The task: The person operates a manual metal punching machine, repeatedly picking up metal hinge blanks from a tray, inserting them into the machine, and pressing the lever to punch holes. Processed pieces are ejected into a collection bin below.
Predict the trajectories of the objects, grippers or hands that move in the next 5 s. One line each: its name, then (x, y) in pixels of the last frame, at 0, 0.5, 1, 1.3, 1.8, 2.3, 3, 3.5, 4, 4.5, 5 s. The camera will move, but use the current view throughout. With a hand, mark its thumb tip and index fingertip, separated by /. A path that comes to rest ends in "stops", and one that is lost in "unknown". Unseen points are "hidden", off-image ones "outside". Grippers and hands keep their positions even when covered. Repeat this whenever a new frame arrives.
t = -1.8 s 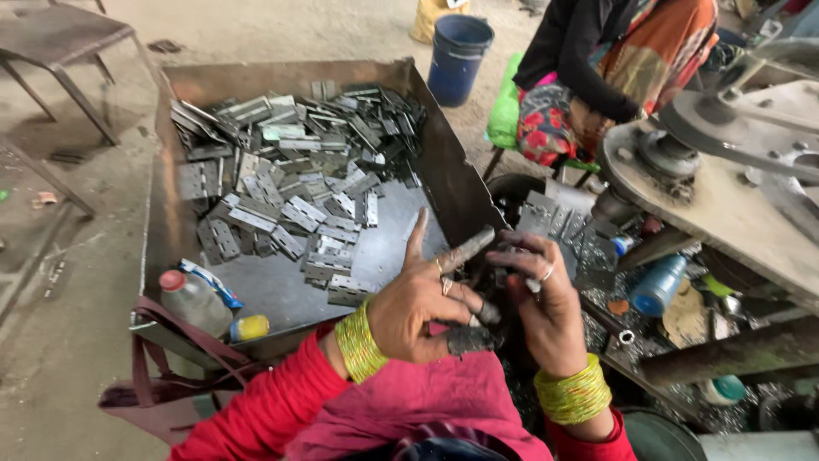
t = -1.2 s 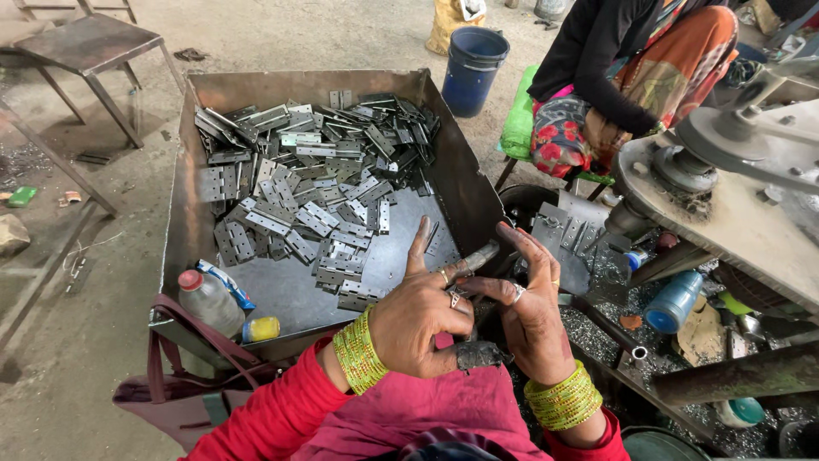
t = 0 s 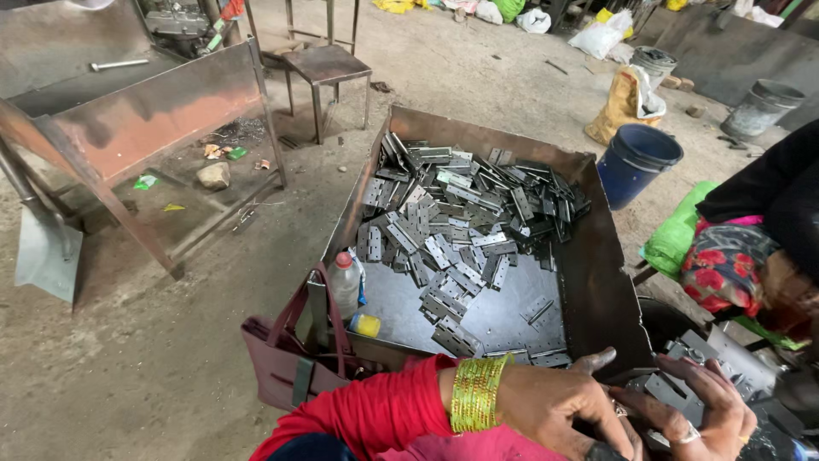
steel hinge blank: (508, 356) (508, 356) (508, 356) (508, 356) (508, 356) (508, 356) (516, 342) (514, 348) (629, 425) (703, 418) (704, 401)
left hand: outside outside outside outside (533, 334)/(553, 334) (490, 361)/(487, 334) (497, 360)/(484, 333) (492, 361)/(486, 323) (592, 405)/(598, 383) (657, 459)/(635, 425) (650, 424)/(654, 412)
right hand: (638, 416)/(627, 390) (599, 427)/(612, 406) (577, 417)/(600, 404) (580, 414)/(601, 399) (650, 439)/(674, 434) outside outside outside outside outside outside

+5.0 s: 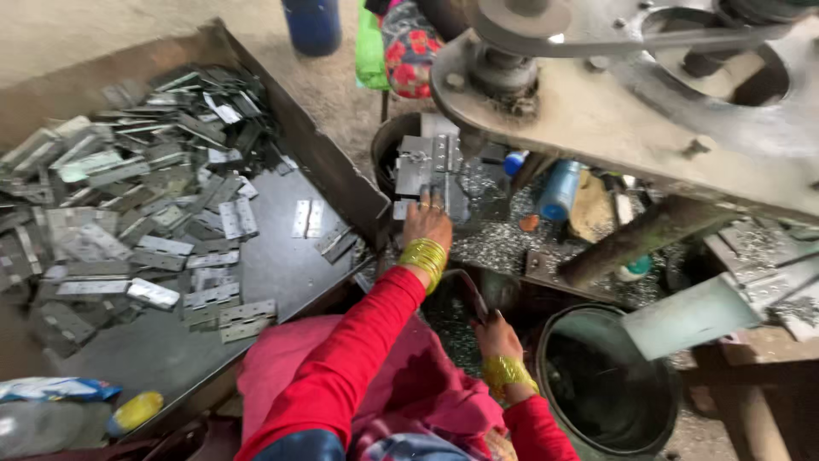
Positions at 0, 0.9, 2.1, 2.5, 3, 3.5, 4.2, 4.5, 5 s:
bent metal machine lever: (475, 298) (480, 285) (477, 266) (479, 264) (481, 273) (478, 288) (478, 293) (480, 302) (489, 253)
steel hinge blank: (443, 192) (441, 144) (441, 220) (453, 198) (445, 185) (445, 178) (431, 167) (439, 141) hidden
left hand: (444, 224)/(442, 212) (447, 202)/(443, 195) (444, 240)/(448, 228) (460, 217)/(459, 207) (456, 208)/(450, 210) (455, 207)/(450, 210) (445, 200)/(444, 193) (460, 184)/(450, 180) (343, 261)/(326, 244)
right hand: (477, 319)/(491, 316) (484, 306)/(491, 304) (489, 288)/(492, 289) (492, 284)/(494, 281) (492, 300)/(495, 287) (491, 314)/(504, 300) (484, 320)/(497, 314) (486, 334)/(501, 316) (497, 278)/(518, 272)

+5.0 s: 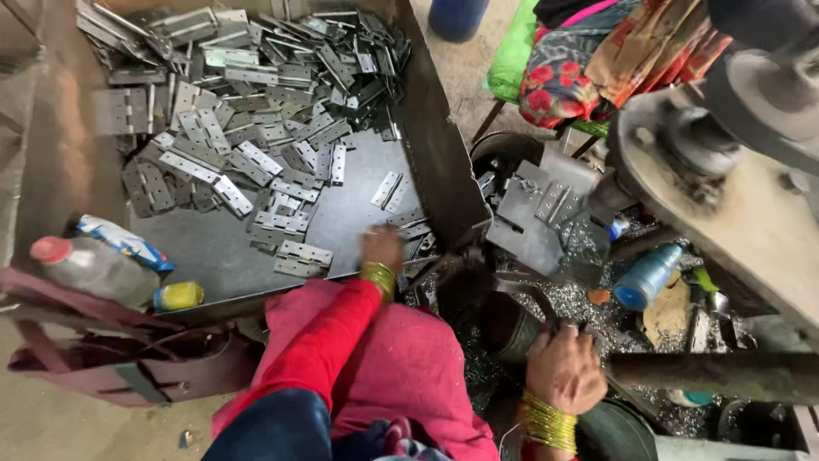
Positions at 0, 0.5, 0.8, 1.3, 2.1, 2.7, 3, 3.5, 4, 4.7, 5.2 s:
bent metal machine lever: (544, 305) (551, 297) (568, 314) (568, 314) (511, 337) (508, 334) (502, 340) (505, 339) (507, 334) (529, 297) (535, 316)
steel hinge blank: (409, 224) (400, 229) (445, 280) (538, 252) (542, 229) (544, 217) (545, 202) (542, 200) (546, 185) (540, 194) (578, 234)
left hand: (398, 245)/(389, 221) (388, 232)/(389, 230) (421, 294)/(422, 287) (499, 254)/(507, 246) (529, 255)/(519, 254) (527, 255)/(518, 248) (537, 244)/(529, 227) (532, 231)/(526, 219) (532, 227)/(531, 217) (523, 233)/(531, 210) (565, 254)/(570, 248)
right hand: (544, 335)/(568, 338) (554, 311)/(571, 316) (435, 292)/(433, 285) (546, 283)/(553, 269) (514, 370)/(518, 374) (514, 372)/(524, 360) (509, 378)/(522, 367) (505, 374)/(522, 363) (508, 371)/(504, 379) (534, 330)/(539, 327) (537, 331)/(540, 329)

